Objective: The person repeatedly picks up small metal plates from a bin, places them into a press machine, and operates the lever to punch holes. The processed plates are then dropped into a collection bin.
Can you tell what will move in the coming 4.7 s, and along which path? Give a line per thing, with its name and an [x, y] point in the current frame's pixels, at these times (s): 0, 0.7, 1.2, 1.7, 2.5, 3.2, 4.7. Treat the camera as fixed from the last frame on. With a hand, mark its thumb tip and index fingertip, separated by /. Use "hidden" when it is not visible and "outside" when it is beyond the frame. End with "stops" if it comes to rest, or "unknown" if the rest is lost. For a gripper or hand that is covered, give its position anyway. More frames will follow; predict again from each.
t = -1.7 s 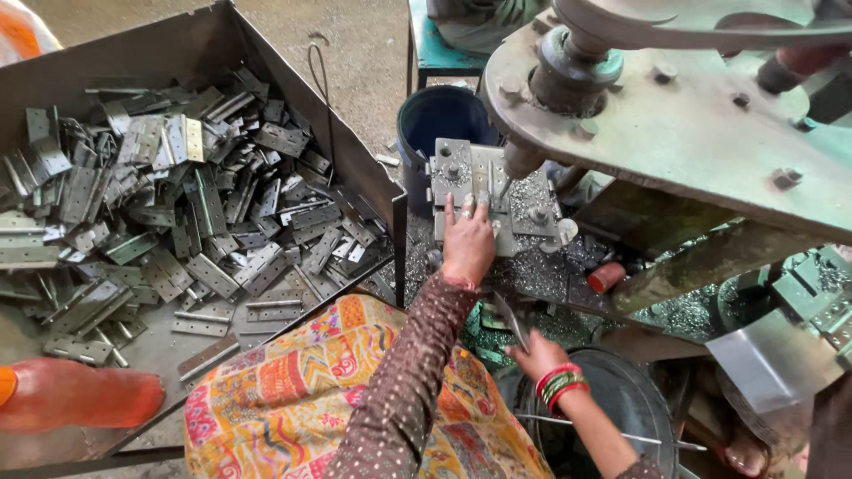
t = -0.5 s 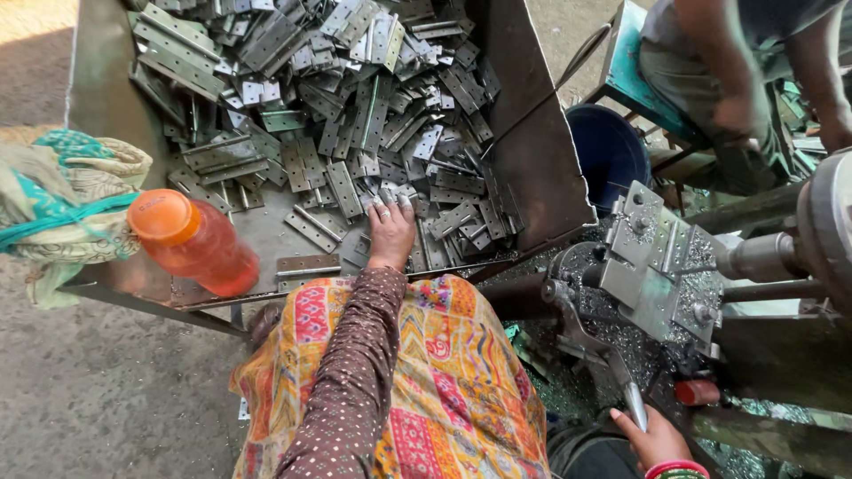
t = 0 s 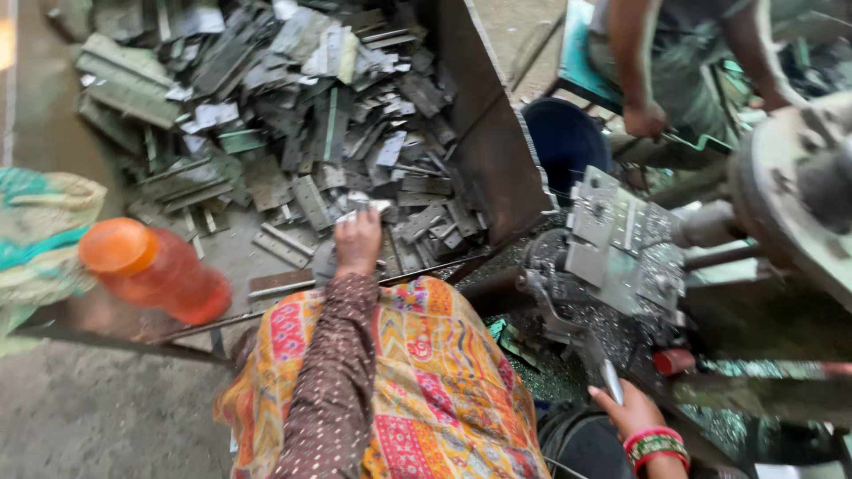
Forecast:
metal press lever handle: [608, 375] [590, 367] [576, 364] [578, 353] [562, 369] [580, 367] [575, 364]
steel hinge plate: [362, 208] [625, 276] [617, 258] [623, 243] [630, 235] [635, 234] [624, 255]
left hand: [371, 217]/[371, 212] [621, 297]/[616, 263] [613, 285]/[614, 263] [612, 275]/[608, 264] [613, 277]/[602, 272] [618, 268]/[610, 268] [611, 283]/[609, 265]
right hand: [590, 389]/[603, 393] [578, 383]/[597, 390] [567, 386]/[578, 390] [567, 380]/[586, 384] [547, 392]/[561, 395] [574, 387]/[585, 392] [568, 383]/[584, 375]

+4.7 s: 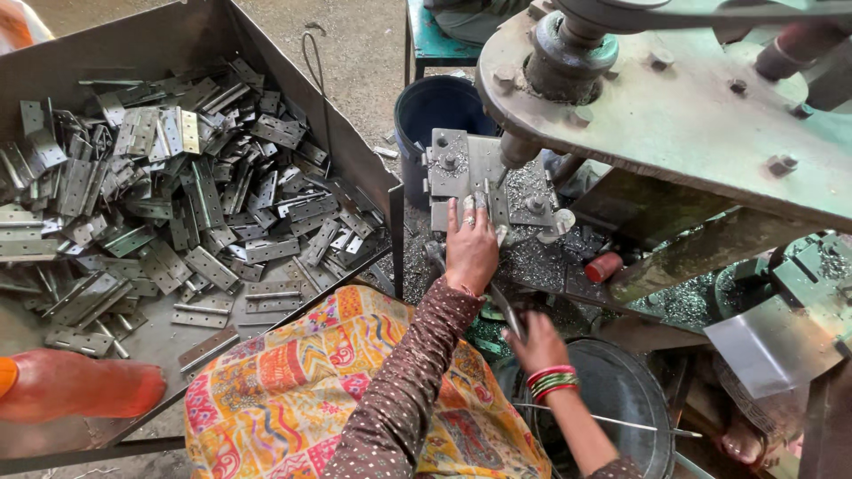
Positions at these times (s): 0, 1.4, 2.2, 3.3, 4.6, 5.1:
metal press lever handle: [509, 314] [508, 317] [513, 304] [508, 320] [522, 302] [518, 311]
steel hinge plate: [489, 200] [485, 178] [487, 179] [488, 171] [495, 167] [495, 167]
steel hinge plate: hidden hidden hidden hidden [326, 230] [421, 167]
left hand: [487, 229]/[482, 214] [485, 219]/[481, 217] [487, 225]/[478, 230] [489, 214]/[482, 216] [318, 245]/[320, 230] [398, 214]/[395, 192]
right hand: [506, 334]/[522, 321] [504, 336]/[524, 339] [504, 325]/[531, 326] [504, 340]/[522, 338] [514, 323]/[537, 325] [513, 333]/[538, 335]

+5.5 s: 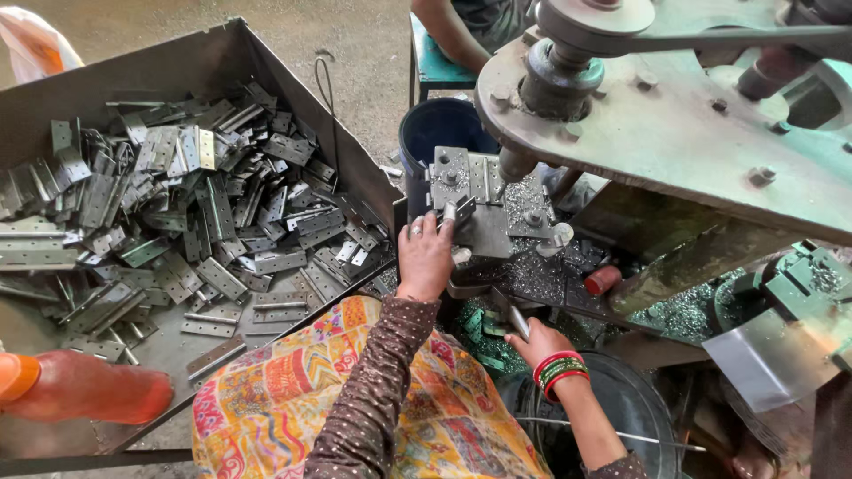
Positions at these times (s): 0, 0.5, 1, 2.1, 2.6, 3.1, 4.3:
metal press lever handle: [515, 317] [518, 317] [539, 346] [539, 346] [530, 333] [517, 313] [514, 318]
steel hinge plate: [459, 213] [463, 218] [522, 320] [514, 316] [485, 235] [490, 225] [487, 201]
left hand: [442, 243]/[446, 214] [457, 253]/[467, 235] [496, 317]/[496, 305] [492, 322]/[497, 316] [480, 268]/[473, 258] [491, 251]/[484, 228] [487, 230]/[482, 229]
right hand: [508, 337]/[531, 337] [509, 335]/[534, 336] [540, 321]/[533, 291] [541, 316]/[537, 297] [531, 314]/[526, 293] [506, 332]/[524, 299] [509, 343]/[534, 339]

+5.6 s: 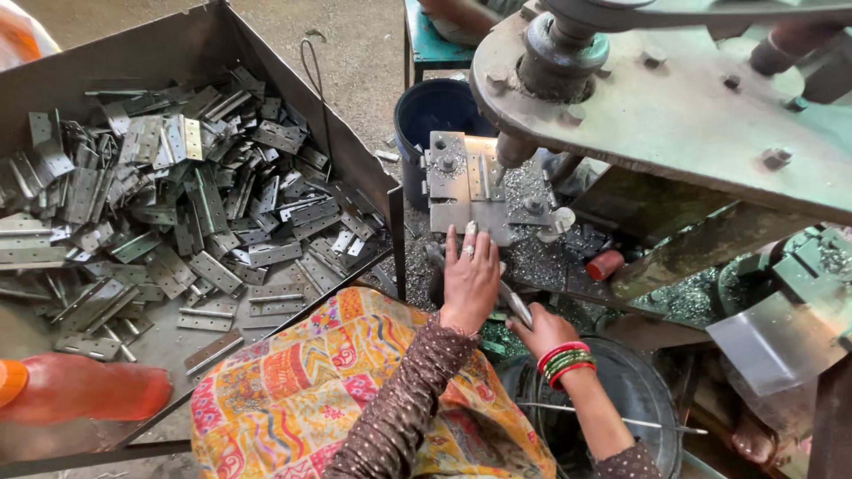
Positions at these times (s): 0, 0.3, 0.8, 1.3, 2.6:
steel hinge plate: [482, 177] [484, 171] [493, 210] [489, 194] [482, 182]
left hand: [499, 261]/[488, 239] [494, 214]/[484, 202] [492, 263]/[490, 241] [490, 217]/[491, 206] [481, 223]/[479, 223]
right hand: [506, 319]/[531, 320] [505, 322]/[528, 320] [506, 324]/[530, 319] [505, 325]/[529, 323] [503, 337]/[523, 334]

